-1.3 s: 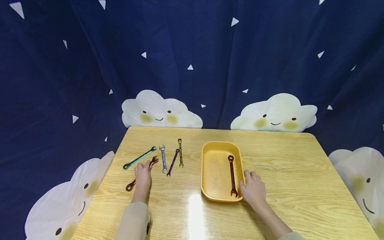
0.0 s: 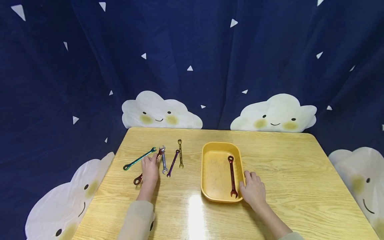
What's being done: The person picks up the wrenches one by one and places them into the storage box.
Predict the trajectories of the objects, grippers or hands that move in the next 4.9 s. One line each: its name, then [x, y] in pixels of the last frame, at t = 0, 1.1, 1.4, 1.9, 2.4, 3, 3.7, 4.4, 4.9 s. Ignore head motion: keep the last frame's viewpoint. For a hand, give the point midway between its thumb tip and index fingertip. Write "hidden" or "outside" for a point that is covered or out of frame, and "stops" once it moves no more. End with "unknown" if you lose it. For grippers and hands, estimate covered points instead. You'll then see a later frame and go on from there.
copper-red combination wrench: [149, 166] [165, 162] [168, 161] [176, 160] [185, 160] [193, 160] [203, 159] [211, 159] [215, 162]
left hand: [160, 156] [174, 152] [177, 151] [186, 151] [195, 150] [204, 151] [213, 150] [219, 148] [222, 150]

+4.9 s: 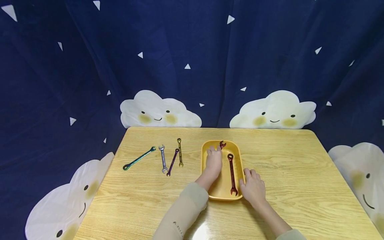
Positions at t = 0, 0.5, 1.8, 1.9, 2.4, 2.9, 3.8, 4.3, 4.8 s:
copper-red combination wrench: [215, 160] [219, 164] [225, 169] stops
left hand: [221, 149] [221, 153] [227, 158] [227, 158] [229, 157] [229, 159] [229, 158] stops

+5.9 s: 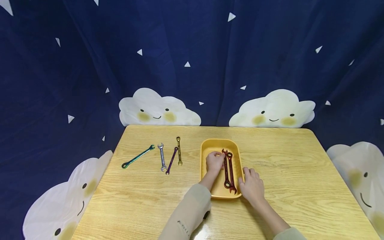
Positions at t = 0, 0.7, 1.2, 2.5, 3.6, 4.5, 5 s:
left hand: [225, 154] [221, 148] [213, 148] [183, 150] [159, 151] [149, 154] [148, 154]

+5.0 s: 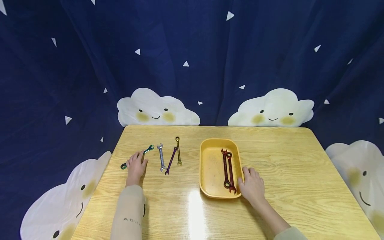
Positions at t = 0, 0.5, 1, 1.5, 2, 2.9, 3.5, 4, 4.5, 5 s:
teal combination wrench: [137, 157] [137, 157] [137, 157] [140, 161] [141, 162] [141, 163] [143, 163] [143, 164] [145, 164] [147, 163]

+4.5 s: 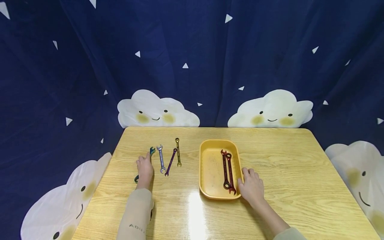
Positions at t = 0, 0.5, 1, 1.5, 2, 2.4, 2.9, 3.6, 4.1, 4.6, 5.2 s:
teal combination wrench: [145, 165] [147, 164] [152, 161] [156, 159] [159, 157] [165, 156] [171, 157] [184, 159] [191, 160] [197, 160] [205, 161]
left hand: [150, 158] [153, 155] [157, 153] [162, 149] [166, 147] [171, 146] [178, 146] [191, 149] [198, 150] [204, 150] [210, 150]

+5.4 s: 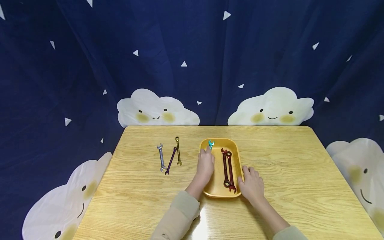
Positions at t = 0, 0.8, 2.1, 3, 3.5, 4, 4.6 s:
teal combination wrench: [207, 161] [214, 167] [220, 173] stops
left hand: [211, 149] [217, 156] [222, 162] [221, 162] [222, 164] stops

